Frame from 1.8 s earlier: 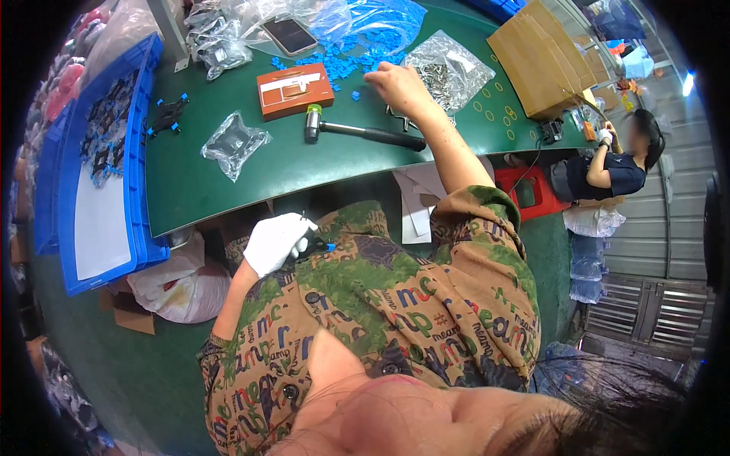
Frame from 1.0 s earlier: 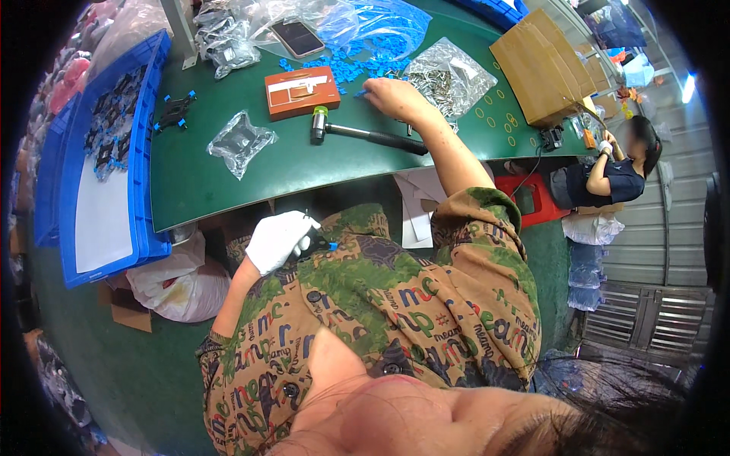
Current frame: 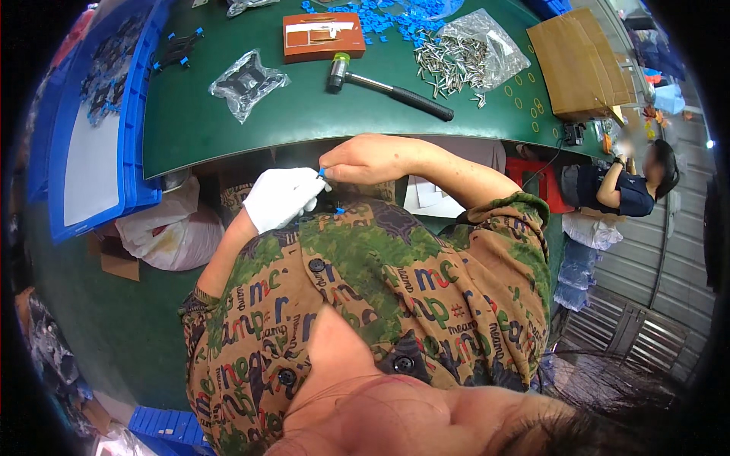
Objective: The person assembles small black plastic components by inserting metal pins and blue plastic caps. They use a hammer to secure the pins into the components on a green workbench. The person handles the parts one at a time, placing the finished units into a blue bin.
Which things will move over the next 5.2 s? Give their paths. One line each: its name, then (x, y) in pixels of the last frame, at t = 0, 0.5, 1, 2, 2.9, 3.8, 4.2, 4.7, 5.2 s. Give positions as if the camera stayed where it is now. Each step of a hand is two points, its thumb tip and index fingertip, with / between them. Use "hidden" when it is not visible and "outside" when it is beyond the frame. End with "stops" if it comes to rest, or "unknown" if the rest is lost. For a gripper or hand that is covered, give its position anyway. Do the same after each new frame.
hammer with yellow-tipped head: (386, 89) (386, 89) (386, 89) (379, 90) (373, 23) (409, 52) (401, 55) (384, 18) outside
black X-shaped bracket: (324, 199) (324, 202) (326, 206) (345, 6) (343, 12) (308, 10) (338, 4) stops
left hand: (320, 183)/(321, 192) (324, 188)/(320, 198) (326, 190)/(317, 205) (308, 15)/(314, 9) (314, 17)/(318, 19) (279, 24)/(272, 16) (306, 10)/outside (308, 16)/(299, 4) (313, 16)/(305, 6)
right hand: (332, 173)/(340, 175) (335, 177)/(344, 177) (334, 186)/(343, 185) (384, 99)/(394, 89) (382, 41)/(383, 19) (404, 76)/(407, 58) (397, 77)/(401, 59) (391, 38)/(390, 21) (405, 5)/outside

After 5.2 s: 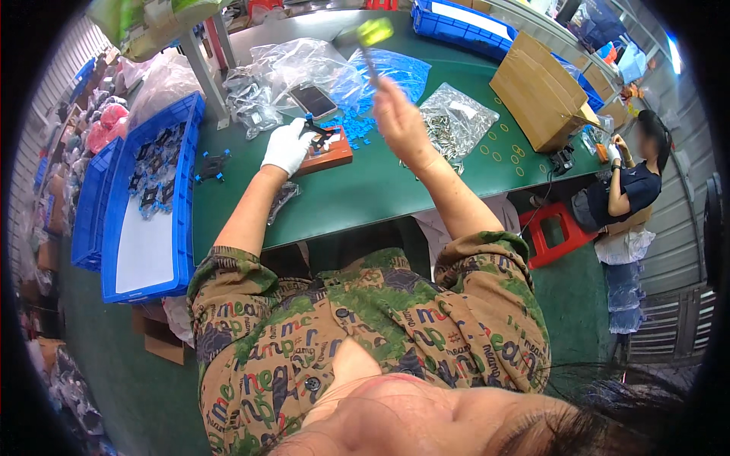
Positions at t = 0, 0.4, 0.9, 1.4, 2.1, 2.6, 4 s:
hammer with yellow-tipped head: (374, 75) (375, 116) (373, 197) (374, 181) stops
black X-shaped bracket: (317, 133) (308, 134) (230, 207) (224, 211) stops
black X-shaped bracket: (282, 198) (282, 198) (282, 198) (282, 198) (270, 182) (268, 183) (277, 185)
small clear plastic wrapper: (283, 201) (283, 201) (283, 201) (283, 201) (269, 179) (265, 177) (256, 152)
left hand: (313, 133)/(306, 125) (300, 132)/(292, 121) (223, 204)/(216, 193) (233, 186)/(230, 178) (258, 162)/(256, 164) (260, 158)/(254, 154) (235, 134)/(241, 135)
right hand: (369, 112)/(367, 99) (380, 131)/(370, 126) (382, 203)/(383, 197) (374, 186)/(373, 169) stops

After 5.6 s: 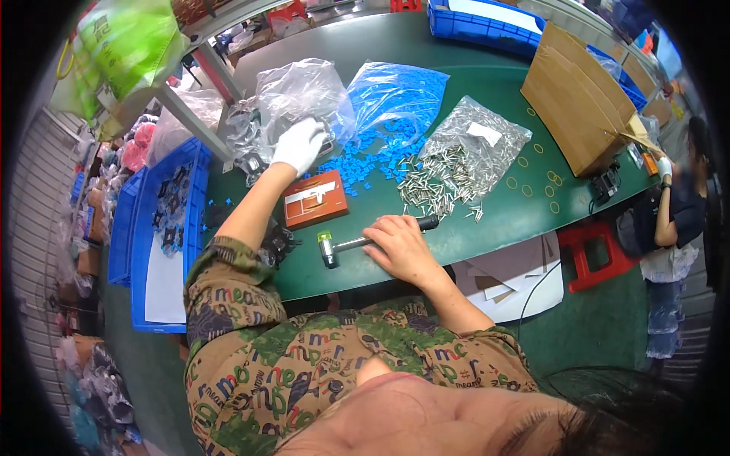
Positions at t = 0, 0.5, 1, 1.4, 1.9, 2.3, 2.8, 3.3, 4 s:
black X-shaped bracket: (279, 242) (279, 242) (279, 242) (281, 245) (294, 276) (298, 276) (297, 281) (294, 295) (357, 293)
small clear plastic wrapper: (314, 123) (306, 107) hidden hidden hidden hidden hidden hidden hidden
left hand: (323, 138)/(322, 130) (325, 113)/(316, 109) (302, 154)/(305, 147) (288, 256)/(289, 244) (286, 294)/(294, 288) (285, 303)/(303, 305) (289, 287)/(294, 287) (285, 299)/(289, 289) (342, 285)/(353, 270)
right hand: (370, 250)/(370, 234) (371, 251)/(371, 236) (372, 245)/(372, 231) (372, 242)/(372, 230) (373, 241)/(373, 229) (374, 241)/(374, 230) (371, 246)/(364, 236) (365, 248)/(359, 237) (442, 258)/(437, 248)

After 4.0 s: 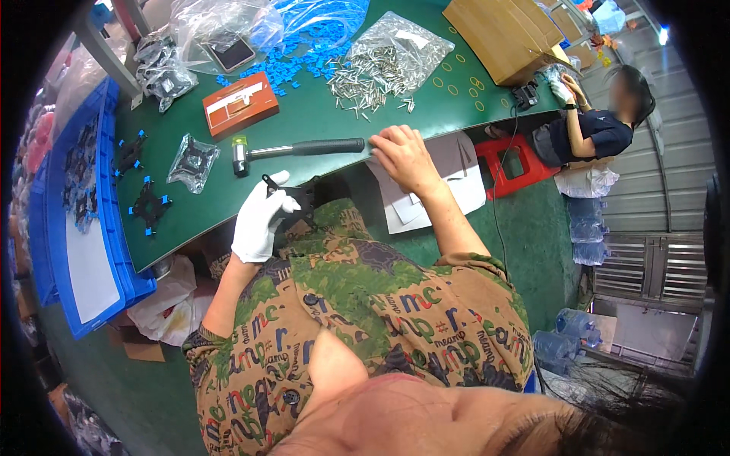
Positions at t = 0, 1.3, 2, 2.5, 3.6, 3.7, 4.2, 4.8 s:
black X-shaped bracket: (294, 201) (299, 214) (301, 232) (300, 235) (292, 244) stops
small metal pin: (373, 150) (305, 196) (293, 211) (291, 211) (290, 224) stops
left hand: (278, 192)/(285, 176) (303, 212)/(303, 206) (297, 222)/(303, 229) (294, 221)/(299, 231) (291, 236)/(292, 241) stops
right hand: (379, 153)/(373, 142) (315, 202)/(310, 195) (299, 212)/(291, 205) (296, 210)/(291, 205) (312, 174)/(307, 168) (314, 115)/(310, 108) (292, 89)/(302, 83) (276, 78)/(268, 64)

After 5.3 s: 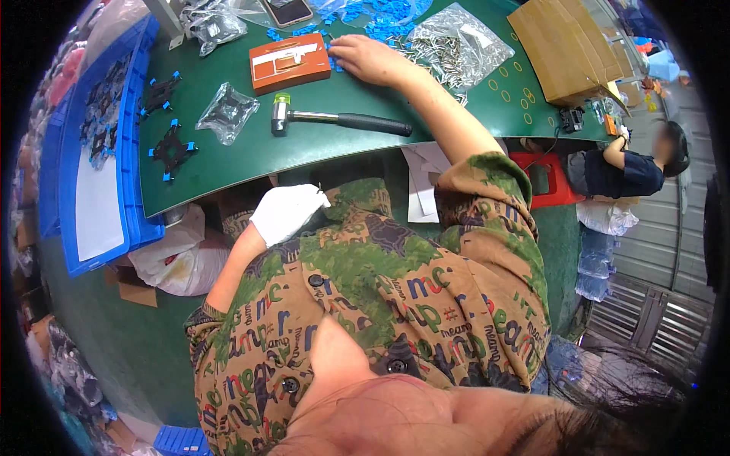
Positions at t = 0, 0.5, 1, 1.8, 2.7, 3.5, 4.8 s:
small blue plastic cap: hidden hidden hidden (365, 96) (362, 94) (328, 183) (321, 204)
bunch of blue plastic caps: (340, 59) (353, 74) stops
right hand: (338, 62)/(329, 49) (365, 91)/(367, 86) (372, 91)/(368, 86) (379, 87)/(377, 78) (364, 91)/(374, 85) (335, 185)/(338, 182) (323, 208)/(344, 214)

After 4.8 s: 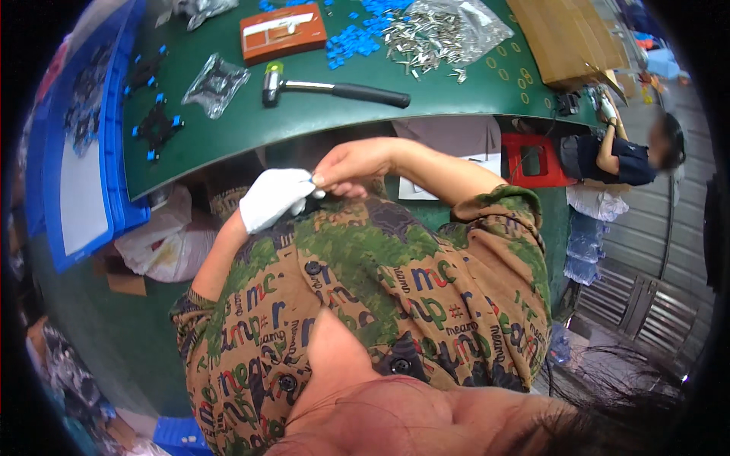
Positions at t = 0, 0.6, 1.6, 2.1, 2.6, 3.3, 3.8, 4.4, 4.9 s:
black X-shaped bracket: (313, 199) (287, 167) (282, 153) (308, 151) (312, 151) (321, 153) (327, 158) (317, 165) (315, 164)
small blue plastic cap: (313, 179) (262, 162) hidden hidden hidden hidden hidden hidden hidden
small metal pin: hidden hidden (408, 75) (404, 73) (412, 71) (418, 95) (424, 113) (321, 148) (319, 148)
left hand: (313, 182)/(315, 195) (253, 143)/(286, 139) (277, 141)/(289, 128) (298, 142)/(311, 134) (303, 142)/(314, 136) (310, 145)/(322, 137) (319, 150)/(329, 143) (317, 158)/(316, 149) (316, 157)/(317, 149)
right hand: (315, 183)/(338, 189) (412, 72)/(419, 72) (416, 77)/(412, 76) (406, 76)/(407, 72) (426, 79)/(417, 69) (422, 101)/(424, 94) (424, 118)/(428, 110) (326, 160)/(329, 151) (326, 162)/(329, 155)

